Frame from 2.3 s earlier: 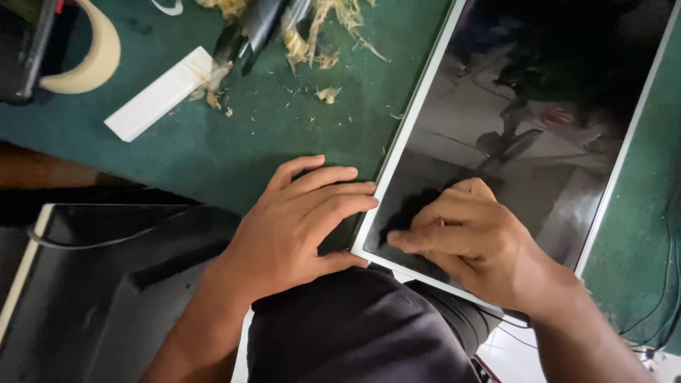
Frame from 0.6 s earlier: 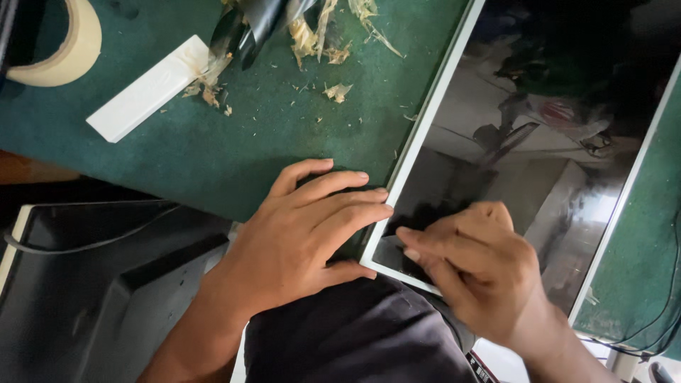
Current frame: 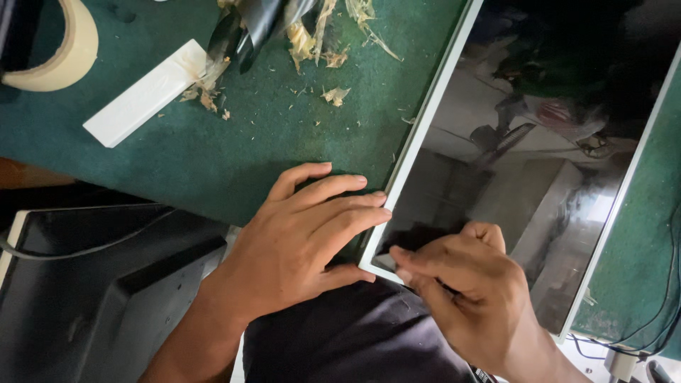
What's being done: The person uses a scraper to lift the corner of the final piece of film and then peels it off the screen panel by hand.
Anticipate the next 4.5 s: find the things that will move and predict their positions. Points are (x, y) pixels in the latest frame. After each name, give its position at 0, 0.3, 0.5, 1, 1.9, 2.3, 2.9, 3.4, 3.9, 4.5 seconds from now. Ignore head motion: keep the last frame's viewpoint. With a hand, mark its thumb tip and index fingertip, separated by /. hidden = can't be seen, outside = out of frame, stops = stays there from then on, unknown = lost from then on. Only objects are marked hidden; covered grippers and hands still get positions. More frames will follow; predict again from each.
flat metal scraper blade: (389, 261) (402, 229) (400, 244) (409, 229) hidden hidden hidden (391, 256) (390, 257) (388, 263)
right hand: (404, 278)/(394, 268) (415, 251)/(409, 239) (415, 260)/(404, 259) (421, 240)/(418, 228) (419, 249)/(407, 240) (407, 263)/(397, 257) (410, 275)/(391, 270) (407, 273)/(404, 268) (404, 275)/(399, 262) (403, 281)/(395, 270)

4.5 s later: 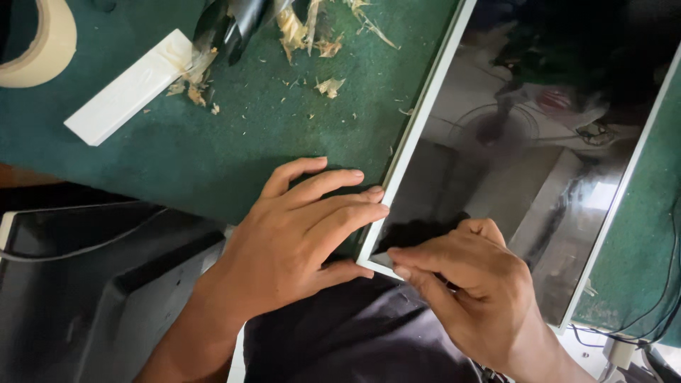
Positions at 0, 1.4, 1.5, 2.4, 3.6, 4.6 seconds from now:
flat metal scraper blade: (386, 260) (419, 252) (405, 252) hidden hidden hidden
left hand: (384, 273)/(381, 217) (385, 283)/(353, 270) (385, 281)/(374, 257) (396, 281)/(385, 233) (400, 276)/(384, 233) (400, 274)/(374, 258)
right hand: (402, 278)/(394, 266) (441, 267)/(427, 251) (436, 260)/(421, 255) (438, 262)/(421, 271) (440, 259)/(417, 270) (485, 265)/(465, 282)

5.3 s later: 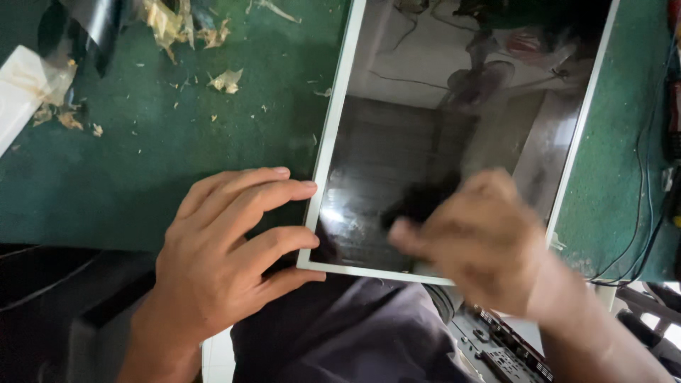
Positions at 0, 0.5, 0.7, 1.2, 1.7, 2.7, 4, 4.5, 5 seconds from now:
left hand: (335, 273)/(307, 249) (334, 273)/(306, 218) (334, 275)/(306, 209) (333, 276)/(306, 212) (326, 281)/(308, 212) (325, 283)/(305, 213) (330, 281)/(305, 214) stops
right hand: (416, 240)/(412, 247) (401, 188)/(435, 220) (383, 209)/(426, 241) (360, 213)/(385, 238) (354, 245)/(348, 245) (353, 241)/(343, 233) (347, 266)/(325, 259) (369, 251)/(346, 267) (345, 250)/(324, 269)

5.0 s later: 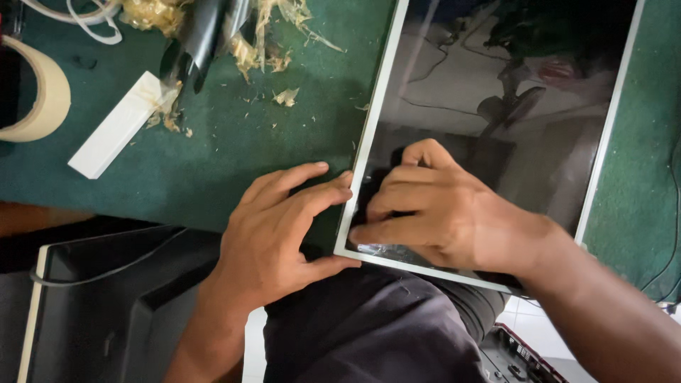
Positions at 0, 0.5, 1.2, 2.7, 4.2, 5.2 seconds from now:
left hand: (365, 265)/(345, 198) (364, 261)/(345, 198) (362, 260)/(343, 203) (346, 263)/(329, 206) (344, 260)/(337, 204) (543, 362)/(548, 334)
right hand: (379, 227)/(359, 245) (410, 241)/(393, 256) (495, 266)/(482, 281) (538, 267)/(523, 287) (575, 280)/(554, 294) (559, 349)/(583, 325)

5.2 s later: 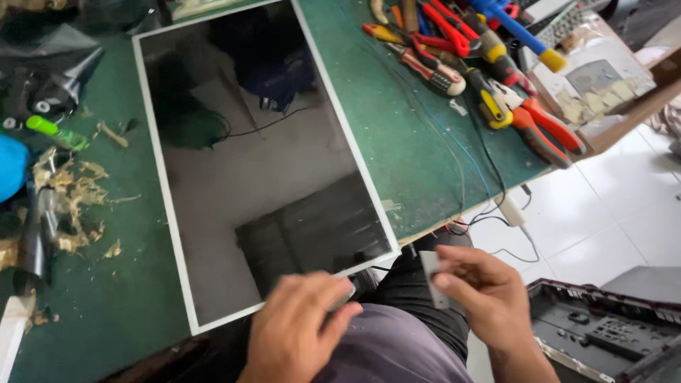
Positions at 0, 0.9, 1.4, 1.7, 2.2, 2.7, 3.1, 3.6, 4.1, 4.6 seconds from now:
flat metal scraper blade: (434, 280) (411, 273) (414, 269) (416, 266) (420, 265) (423, 264) (424, 264) (428, 265) (422, 268) (389, 292)
left hand: (363, 315)/(350, 293) (322, 294)/(326, 285) (341, 281)/(333, 283) (337, 274)/(333, 284) (328, 269)/(330, 277) (341, 252)/(339, 259) (348, 275)/(340, 264) (358, 257)/(354, 265) (379, 317)/(390, 302) (377, 273)/(354, 247)
right hand: (439, 287)/(444, 256) (414, 279)/(415, 248) (418, 275)/(421, 245) (420, 273)/(423, 243) (424, 272)/(427, 241) (426, 270)/(431, 240) (428, 271)/(433, 240) (431, 272)/(435, 242) (425, 274)/(429, 244) (393, 302)/(402, 275)

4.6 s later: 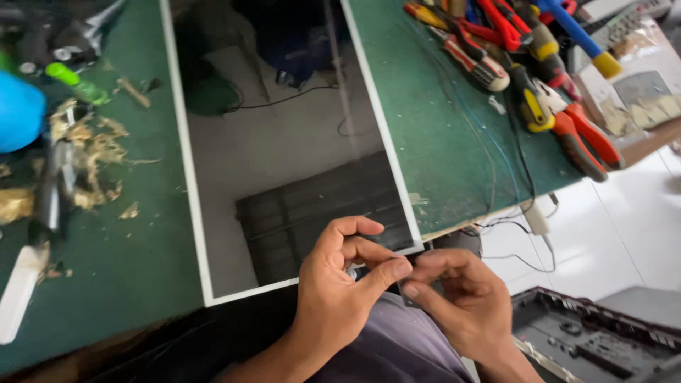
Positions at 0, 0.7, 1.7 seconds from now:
flat metal scraper blade: (406, 285) (521, 225) (463, 278)
left hand: (404, 265)/(381, 236) (432, 358)/(458, 322) (358, 280)/(353, 262)
right hand: (410, 295)/(422, 270) (519, 241)/(543, 220) (456, 269)/(456, 262)

